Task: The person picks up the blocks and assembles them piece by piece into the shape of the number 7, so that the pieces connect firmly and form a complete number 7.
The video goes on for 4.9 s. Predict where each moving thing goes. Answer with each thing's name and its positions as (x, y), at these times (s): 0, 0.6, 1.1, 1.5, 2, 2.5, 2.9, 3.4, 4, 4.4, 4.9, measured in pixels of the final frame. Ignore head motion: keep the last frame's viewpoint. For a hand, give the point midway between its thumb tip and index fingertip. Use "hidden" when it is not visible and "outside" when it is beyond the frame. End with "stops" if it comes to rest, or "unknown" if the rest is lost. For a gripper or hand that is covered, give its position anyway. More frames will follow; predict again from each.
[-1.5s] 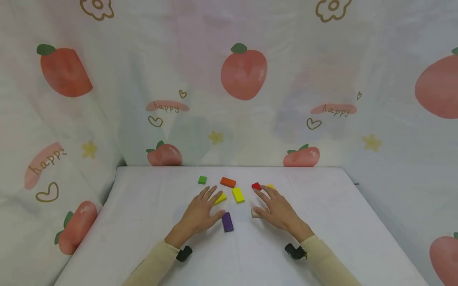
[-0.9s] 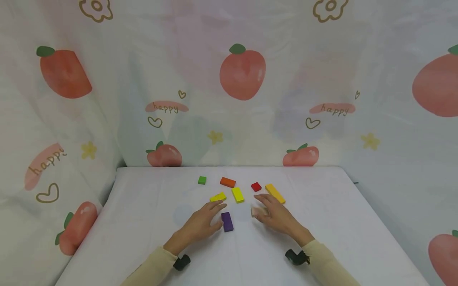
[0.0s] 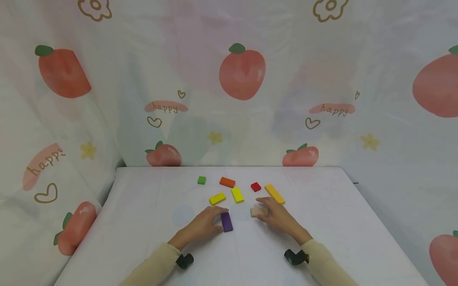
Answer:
purple rectangular block: (227, 222) (227, 224) (226, 225) (227, 224) (233, 224) (236, 226) (238, 227) stops
left hand: (235, 219) (235, 221) (234, 224) (235, 224) (240, 226) (243, 228) (246, 229) (247, 231) stops
right hand: (264, 207) (265, 210) (265, 211) (265, 213) (266, 215) (268, 218) (266, 219) (262, 220) stops

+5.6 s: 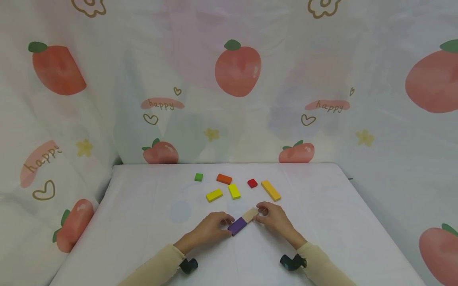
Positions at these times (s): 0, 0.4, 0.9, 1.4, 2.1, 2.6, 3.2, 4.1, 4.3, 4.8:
left hand: (242, 227) (243, 228) (247, 230) (250, 231) (254, 222) stops
right hand: (263, 213) (262, 212) (261, 209) (260, 209) (261, 209) (259, 205) (251, 191) (243, 189) stops

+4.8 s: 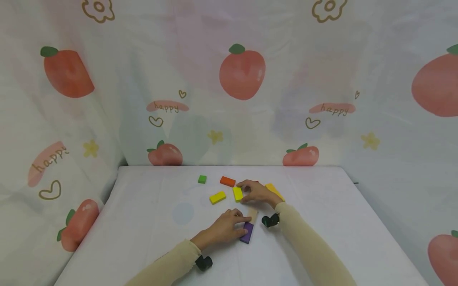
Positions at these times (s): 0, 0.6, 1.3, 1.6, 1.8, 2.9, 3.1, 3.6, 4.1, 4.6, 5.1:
yellow rectangular block: (238, 194) (241, 194) (248, 195) (251, 195) (251, 196) (256, 200) stops
right hand: (247, 193) (250, 193) (257, 195) (259, 195) (261, 196) (264, 200) stops

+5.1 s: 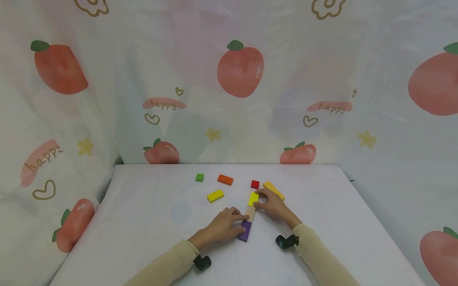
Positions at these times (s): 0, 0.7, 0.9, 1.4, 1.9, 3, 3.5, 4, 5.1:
left hand: (255, 223) (255, 223) (255, 223) (255, 225) (255, 227) (255, 228) (255, 220) (258, 211) (258, 212)

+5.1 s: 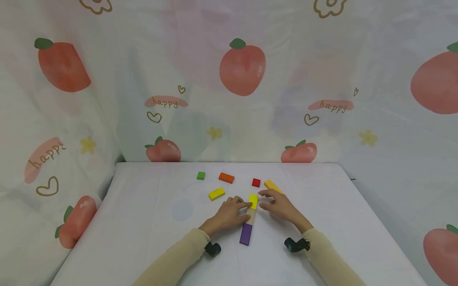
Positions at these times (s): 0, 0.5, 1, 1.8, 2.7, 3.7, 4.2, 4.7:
right hand: (267, 198) (278, 191) (283, 185) (281, 187) (285, 185) (286, 184) (281, 184) (278, 183)

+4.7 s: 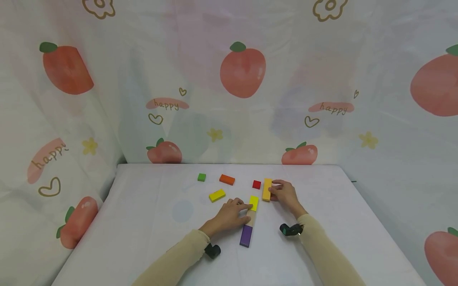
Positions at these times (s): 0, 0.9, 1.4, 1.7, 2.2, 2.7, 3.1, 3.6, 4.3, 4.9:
long yellow-orange block: (267, 190) (263, 189) (261, 187) (258, 187) (257, 186) stops
right hand: (279, 185) (274, 184) (272, 183) (270, 182) (269, 183) (268, 182) (267, 183) stops

